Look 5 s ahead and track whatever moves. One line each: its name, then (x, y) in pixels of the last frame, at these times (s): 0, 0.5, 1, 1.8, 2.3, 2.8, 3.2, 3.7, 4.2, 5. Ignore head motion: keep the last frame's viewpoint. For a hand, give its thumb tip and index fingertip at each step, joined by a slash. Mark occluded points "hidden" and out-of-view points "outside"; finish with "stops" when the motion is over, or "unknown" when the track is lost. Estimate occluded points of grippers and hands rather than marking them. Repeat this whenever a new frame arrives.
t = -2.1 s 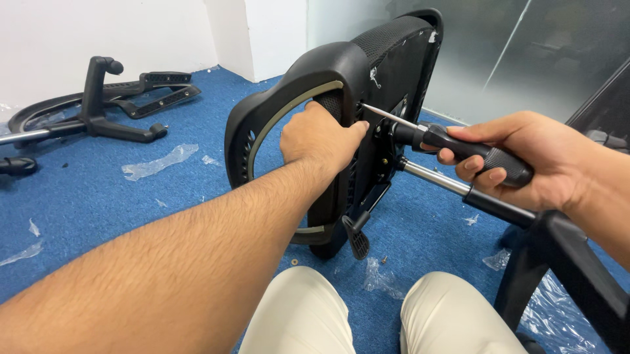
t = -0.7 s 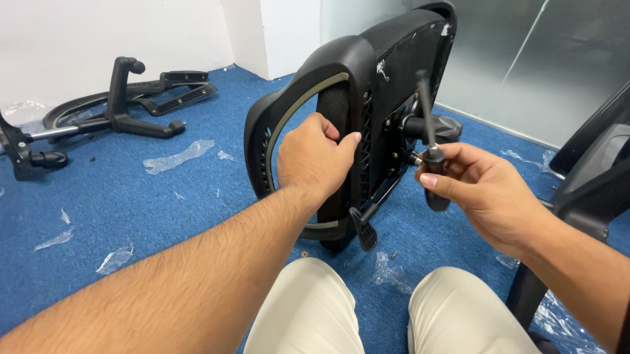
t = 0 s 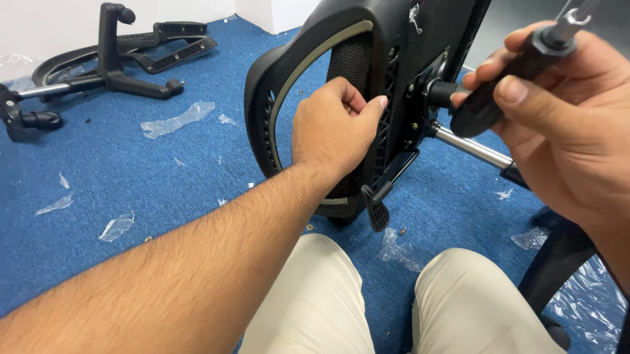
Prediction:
black-handled screwdriver: (551, 44) (497, 112) (480, 106) (498, 93) (489, 105) (491, 112) (493, 97) (493, 106) (489, 94) (488, 102)
left hand: (383, 102)/(362, 118) (381, 104)/(363, 116) (397, 63)/(325, 39) (397, 82)/(337, 63) (395, 87)/(341, 71) (395, 87)/(344, 71) (393, 87)/(333, 59) (395, 89)/(338, 64) (390, 86)/(334, 67) (391, 92)/(339, 68)
right hand: (509, 89)/(511, 56) (473, 147)/(467, 114) (487, 107)/(471, 94) (489, 111)/(502, 83) (487, 113)/(489, 111) (497, 96)/(472, 122) (486, 107)/(492, 91) (509, 88)/(469, 116) (498, 107)/(492, 93) (499, 108)/(508, 125)

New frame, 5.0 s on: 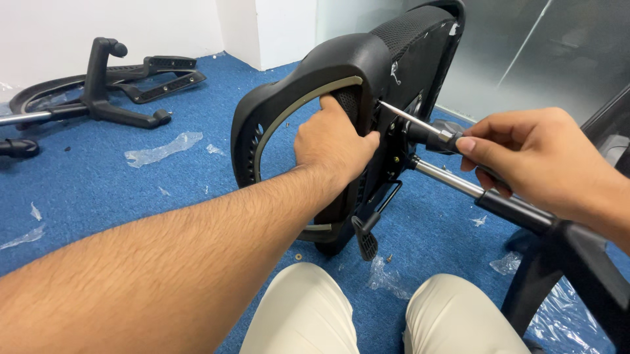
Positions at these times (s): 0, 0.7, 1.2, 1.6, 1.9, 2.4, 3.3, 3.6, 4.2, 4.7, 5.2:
black-handled screwdriver: (458, 144) (452, 145) (453, 145) (457, 137) (456, 139) (460, 143) (458, 130) (464, 136) (447, 150) stops
right hand: (467, 149)/(476, 163) (460, 157)/(467, 149) (447, 153)/(459, 144) (459, 117)/(445, 140) (441, 147)/(440, 137) (447, 119)/(426, 132) (442, 117)/(430, 121) (457, 112)/(424, 133) (437, 155)/(436, 149) (455, 175)/(451, 145) (458, 178)/(458, 143)

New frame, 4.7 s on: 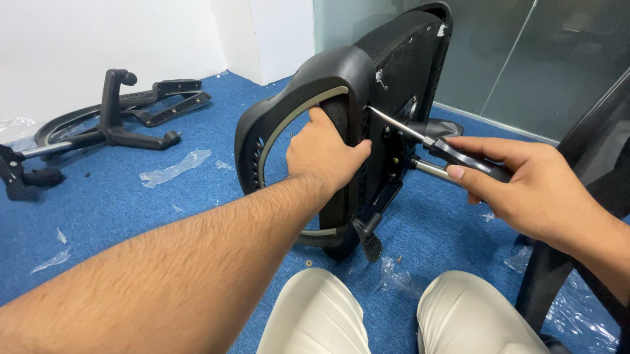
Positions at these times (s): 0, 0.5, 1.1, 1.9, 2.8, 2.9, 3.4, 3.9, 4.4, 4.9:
black-handled screwdriver: (444, 150) (445, 151) (448, 153) (455, 148) (486, 195) (490, 202) (466, 217) (319, 236) (256, 249) (208, 261)
left hand: (366, 145)/(317, 120) (366, 146)/(317, 121) (370, 149)/(318, 124) (366, 150)/(323, 124) (373, 195)/(360, 200) (380, 199)/(370, 203) (304, 198)/(306, 197) (171, 262)/(175, 261) (129, 320)/(132, 320) outside
right hand: (453, 177)/(448, 147) (456, 180)/(454, 145) (458, 181)/(457, 147) (484, 148)/(470, 160) (498, 192)/(497, 218) (501, 201)/(499, 223) (478, 218)/(482, 239) (336, 236)/(331, 251) (279, 250)/(274, 261) (220, 259)/(220, 265)

